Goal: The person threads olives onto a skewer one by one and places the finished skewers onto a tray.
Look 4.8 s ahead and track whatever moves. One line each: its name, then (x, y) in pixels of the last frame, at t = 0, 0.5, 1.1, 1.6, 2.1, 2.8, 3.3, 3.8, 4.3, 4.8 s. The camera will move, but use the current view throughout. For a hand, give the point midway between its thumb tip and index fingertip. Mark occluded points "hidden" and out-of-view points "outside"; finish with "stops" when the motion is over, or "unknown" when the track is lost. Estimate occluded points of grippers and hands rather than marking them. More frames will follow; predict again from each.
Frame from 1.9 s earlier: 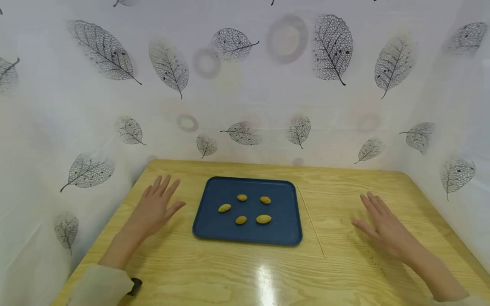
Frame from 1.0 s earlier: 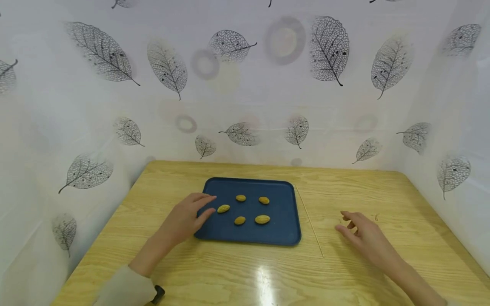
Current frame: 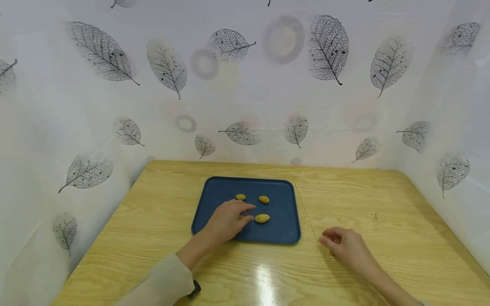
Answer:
thin wooden skewer: (309, 220) (309, 220) (309, 220) (309, 220) (309, 220) (318, 218) (314, 200) (306, 206) (298, 213) (295, 218)
large yellow-green olive: (262, 218) (262, 218) (262, 218) (262, 218) (262, 218) (262, 214) (259, 210) (252, 207) (248, 202) (246, 201)
left hand: (254, 214) (260, 215) (262, 220) (263, 220) (263, 220) (261, 216) (258, 213) (254, 209) (249, 203) (246, 201)
right hand: (321, 239) (319, 242) (318, 244) (318, 244) (321, 245) (336, 246) (330, 228) (322, 225) (329, 233) (328, 234)

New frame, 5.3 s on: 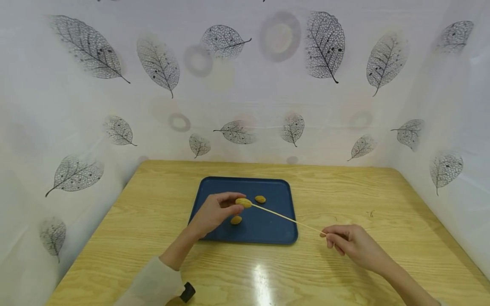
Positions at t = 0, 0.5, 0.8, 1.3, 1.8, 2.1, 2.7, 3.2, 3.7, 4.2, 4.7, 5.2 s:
thin wooden skewer: (291, 219) (290, 221) (290, 221) (288, 222) (285, 223) (286, 223) (285, 216) (285, 215) (286, 215) (284, 216) (281, 217) (278, 219)
right hand: (324, 235) (323, 239) (326, 241) (321, 241) (318, 242) (317, 240) (316, 234) (318, 233) (317, 234) (316, 235) (313, 234) (312, 235)

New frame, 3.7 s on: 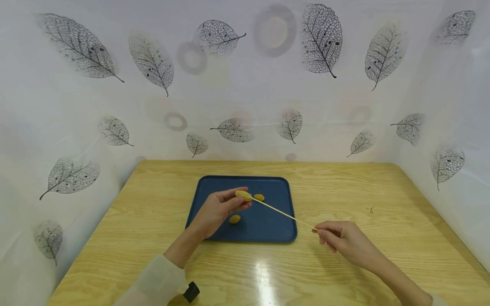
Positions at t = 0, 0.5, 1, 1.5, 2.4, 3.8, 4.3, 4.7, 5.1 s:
thin wooden skewer: (284, 213) (282, 215) (279, 216) (277, 218) (272, 216) (267, 214) (265, 214) (263, 213) (261, 213)
large yellow-green olive: (243, 196) (243, 197) (243, 200) (244, 201) (245, 203) stops
left hand: (245, 195) (245, 198) (246, 201) (247, 205) stops
right hand: (316, 232) (315, 233) (312, 233) (310, 233) (306, 233) (299, 233) (297, 233) stops

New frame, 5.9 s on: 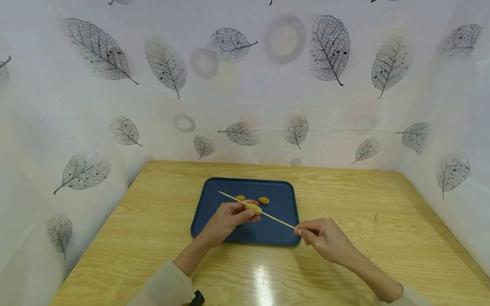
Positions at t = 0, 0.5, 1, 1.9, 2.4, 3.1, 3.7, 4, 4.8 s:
thin wooden skewer: (263, 212) (261, 212) (259, 213) (257, 212) (257, 212) (256, 212) stops
large yellow-green olive: (254, 209) (255, 209) (256, 211) (257, 212) (259, 214) (261, 215) stops
left hand: (257, 209) (257, 211) (258, 214) (260, 215) (262, 216) (264, 216) stops
right hand: (295, 235) (293, 234) (292, 233) (290, 233) (289, 234) (288, 235) stops

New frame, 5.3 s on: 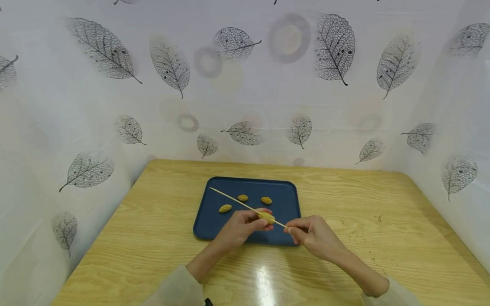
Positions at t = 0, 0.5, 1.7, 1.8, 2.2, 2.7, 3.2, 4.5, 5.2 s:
large yellow-green olive: (266, 218) (267, 217) (270, 219) (271, 219) (271, 220) (273, 221) (275, 222) (270, 228) (286, 226)
left hand: (270, 218) (270, 218) (273, 219) (274, 220) (274, 221) (276, 223) (277, 222) (272, 228) (244, 220)
right hand: (286, 234) (285, 233) (284, 233) (284, 234) (284, 235) (284, 235) (284, 236) (280, 241) (295, 239)

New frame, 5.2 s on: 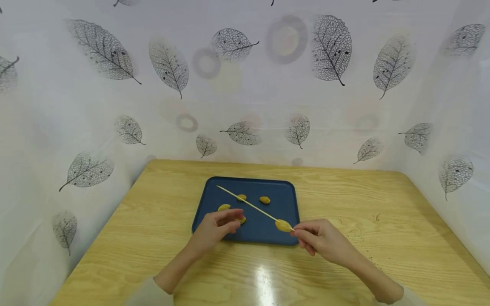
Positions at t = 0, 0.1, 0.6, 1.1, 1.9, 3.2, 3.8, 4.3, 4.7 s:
thin wooden skewer: (260, 211) (265, 211) (286, 213) (290, 214) (291, 214) (293, 214) (293, 217) (291, 226) (288, 229)
large yellow-green olive: (283, 225) (287, 227) (307, 229) (310, 230) (311, 231) (313, 232) (315, 234) (315, 241) (312, 243)
small yellow-brown olive: (243, 219) (243, 219) (243, 219) (243, 219) (241, 220) (243, 217) (243, 207) (239, 206) (238, 206)
left hand: (242, 219) (238, 218) (235, 219) (240, 219) (242, 221) (244, 218) (243, 208) (239, 206) (238, 206)
right hand: (293, 238) (297, 238) (317, 241) (321, 242) (322, 242) (324, 243) (327, 244) (326, 249) (324, 251)

